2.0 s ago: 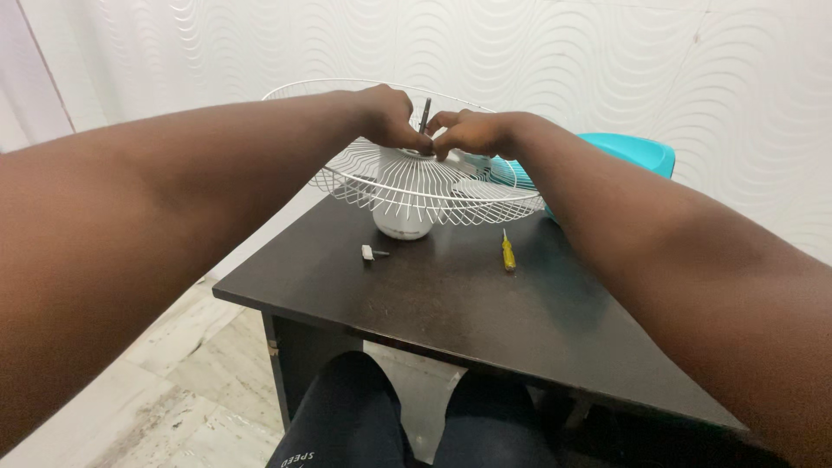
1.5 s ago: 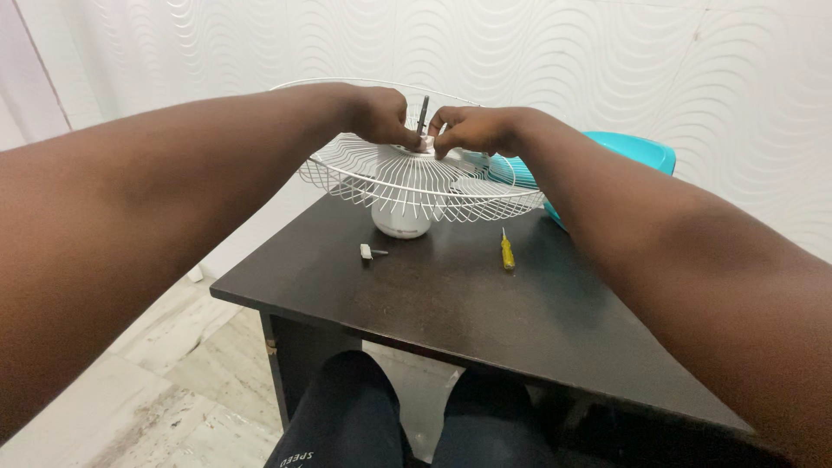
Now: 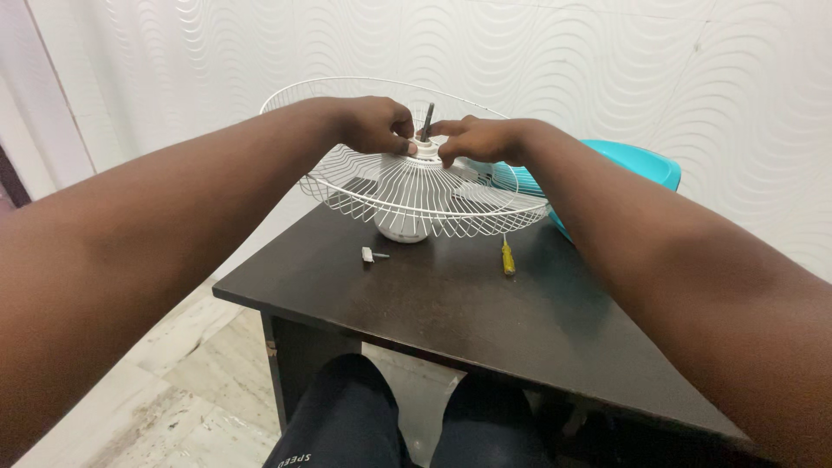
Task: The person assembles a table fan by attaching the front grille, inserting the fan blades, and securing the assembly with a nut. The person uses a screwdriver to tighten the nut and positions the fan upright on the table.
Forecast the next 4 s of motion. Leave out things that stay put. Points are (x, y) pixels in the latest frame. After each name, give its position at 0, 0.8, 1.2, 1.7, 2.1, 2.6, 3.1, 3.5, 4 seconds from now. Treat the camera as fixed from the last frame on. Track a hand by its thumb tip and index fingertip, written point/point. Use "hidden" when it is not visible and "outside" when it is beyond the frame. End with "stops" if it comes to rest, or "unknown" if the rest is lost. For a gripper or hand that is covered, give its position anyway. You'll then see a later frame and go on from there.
left hand: (411, 154)/(401, 138) (412, 154)/(404, 144) (409, 148)/(400, 135) (413, 150)/(405, 136) (462, 158)/(454, 137) (560, 199)/(515, 161) (553, 186)/(568, 155) (552, 283)/(560, 275) (548, 299)/(546, 291)
right hand: (444, 168)/(426, 133) (444, 166)/(421, 122) (444, 162)/(419, 124) (455, 159)/(441, 134) (474, 162)/(467, 148) (512, 162)/(506, 146) (554, 147)/(550, 150) (600, 165)/(593, 152) (570, 234)/(574, 244)

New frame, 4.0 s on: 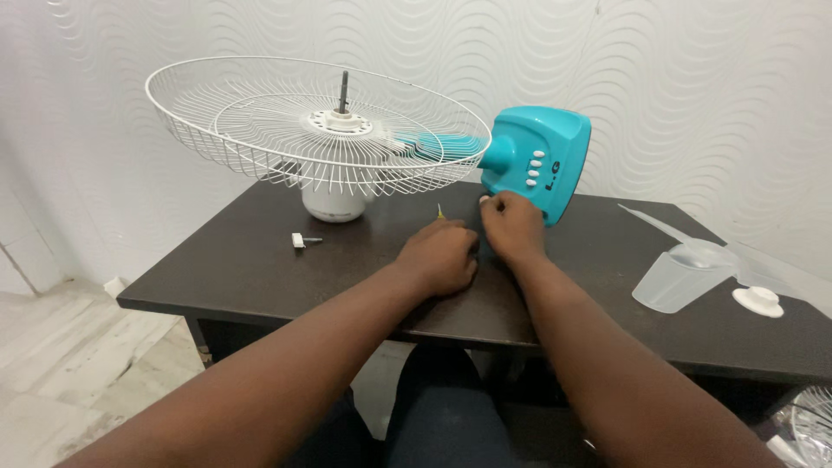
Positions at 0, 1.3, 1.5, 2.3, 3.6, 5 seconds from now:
translucent fan blade: (702, 257) (702, 257) (702, 257) (701, 252) (646, 186) (453, 108)
left hand: (470, 261)/(468, 255) (544, 263)/(546, 262) (542, 263)/(546, 263) (540, 264)/(544, 262) (541, 265)/(541, 263) (541, 193)/(531, 208)
right hand: (484, 198)/(490, 208) (576, 232)/(584, 232) (591, 239)/(611, 237) (610, 257)/(661, 246) (623, 219)/(653, 205) (552, 182)/(547, 181)

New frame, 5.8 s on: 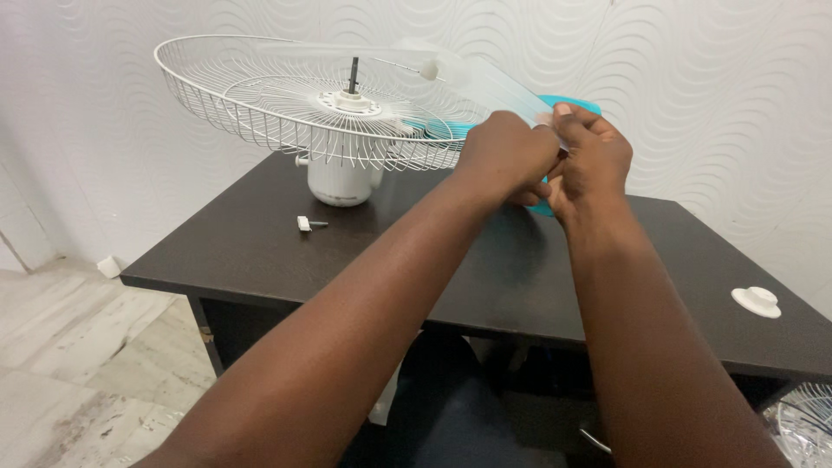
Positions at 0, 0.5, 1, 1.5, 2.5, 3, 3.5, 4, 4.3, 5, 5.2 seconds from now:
translucent fan blade: (432, 70) (450, 63) (357, 47) (345, 63) (348, 58) (353, 44) (356, 36) (349, 49) (348, 49) (348, 78) (351, 80)
left hand: (547, 128)/(541, 164) (404, 99)/(396, 96) (341, 127)/(335, 115) (335, 136)/(332, 119) (343, 136)/(327, 103) (347, 138)/(331, 104) (346, 137)/(330, 104) (345, 135)/(329, 103) (346, 134)/(330, 103) (317, 63)/(306, 91) (316, 81)/(300, 84)
right hand: (562, 109)/(561, 108) (527, 77)/(520, 79) (475, 65)/(467, 75) (462, 70)/(458, 80) (461, 74)/(456, 85) (466, 71)/(461, 83) (471, 64)/(465, 76) (459, 59)/(461, 69) (431, 54)/(438, 59) (405, 119)/(406, 74) (400, 125)/(398, 75)

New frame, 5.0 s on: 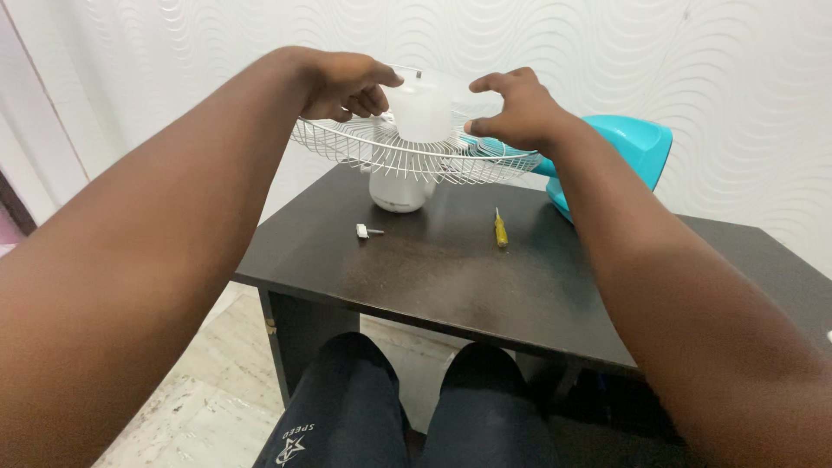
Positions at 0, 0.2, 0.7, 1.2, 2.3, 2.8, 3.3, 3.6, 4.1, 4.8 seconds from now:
left hand: (393, 79)/(380, 105) (390, 96)/(374, 99) (369, 83)/(372, 107) (365, 79)/(360, 107) (415, 162)/(392, 124) (419, 165)/(389, 131) (416, 166)/(389, 132) (416, 163)/(390, 132) (415, 159)/(389, 136) (419, 134)/(412, 122)
right hand: (472, 134)/(476, 90) (466, 140)/(468, 91) (471, 136)/(472, 100) (476, 134)/(473, 101) (483, 110)/(478, 95) (479, 99)/(487, 92) (466, 124)/(471, 109) (463, 133)/(471, 109) (466, 133)/(475, 107) (541, 88)/(528, 110)

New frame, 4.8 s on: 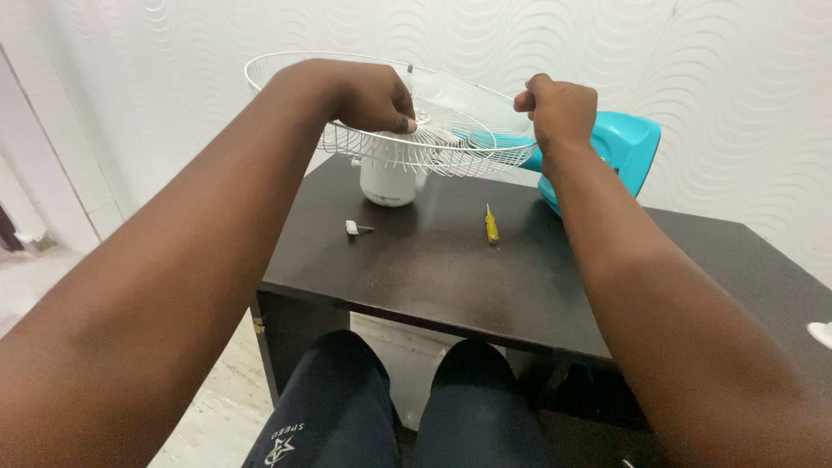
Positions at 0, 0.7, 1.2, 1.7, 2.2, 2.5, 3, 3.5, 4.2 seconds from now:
white blade cap nut: (822, 333) (822, 333) (822, 333) (822, 333) (822, 333) (822, 333) outside hidden hidden
left hand: (408, 129)/(402, 117) (394, 93)/(366, 138) (508, 147)/(500, 142) (535, 250)/(526, 247) (574, 261)/(560, 261) (616, 278)/(606, 275) (639, 286)/(630, 286) (633, 285)/(621, 268) (611, 272)/(602, 258)
right hand: (530, 85)/(517, 106) (560, 153)/(547, 153) (552, 178)/(542, 175) (553, 211)/(545, 215) (579, 249)/(584, 252) (633, 264)/(646, 273) (735, 293)/(803, 309) (675, 289)/(708, 286) (604, 257)/(607, 259)

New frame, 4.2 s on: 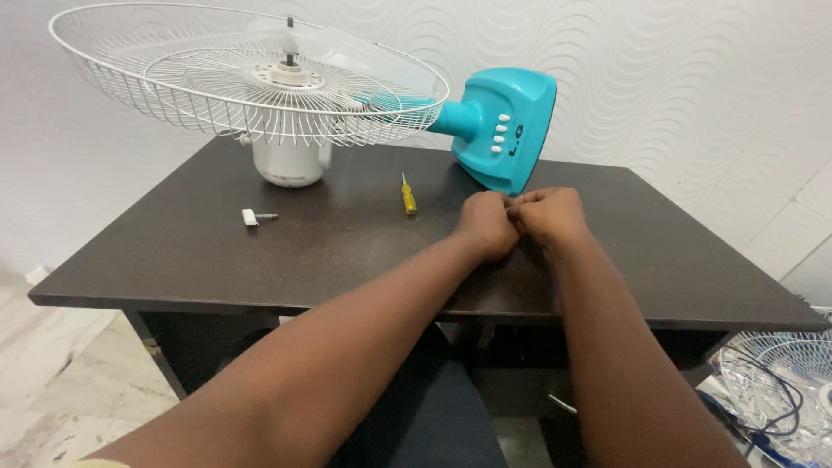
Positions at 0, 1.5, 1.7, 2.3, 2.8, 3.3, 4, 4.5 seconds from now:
translucent fan blade: (290, 44) hidden hidden (271, 46) (267, 51) stops
white blade cap nut: hidden (362, 74) (319, 56) (289, 62) (280, 56) (316, 126) (293, 29) (281, 26)
left hand: (520, 224)/(511, 212) (359, 69)/(336, 45) (319, 56)/(297, 38) (269, 26)/outside (260, 37)/(247, 33) (266, 36)/(263, 23) (263, 32)/(264, 24) (264, 34)/(258, 27)
right hand: (512, 211)/(515, 212) (343, 31)/(337, 45) (322, 27)/(314, 34) (292, 71)/(291, 61) (287, 54)/(285, 40) (285, 63)/(292, 58) (277, 8)/(287, 2) (279, 17)/(279, 9)

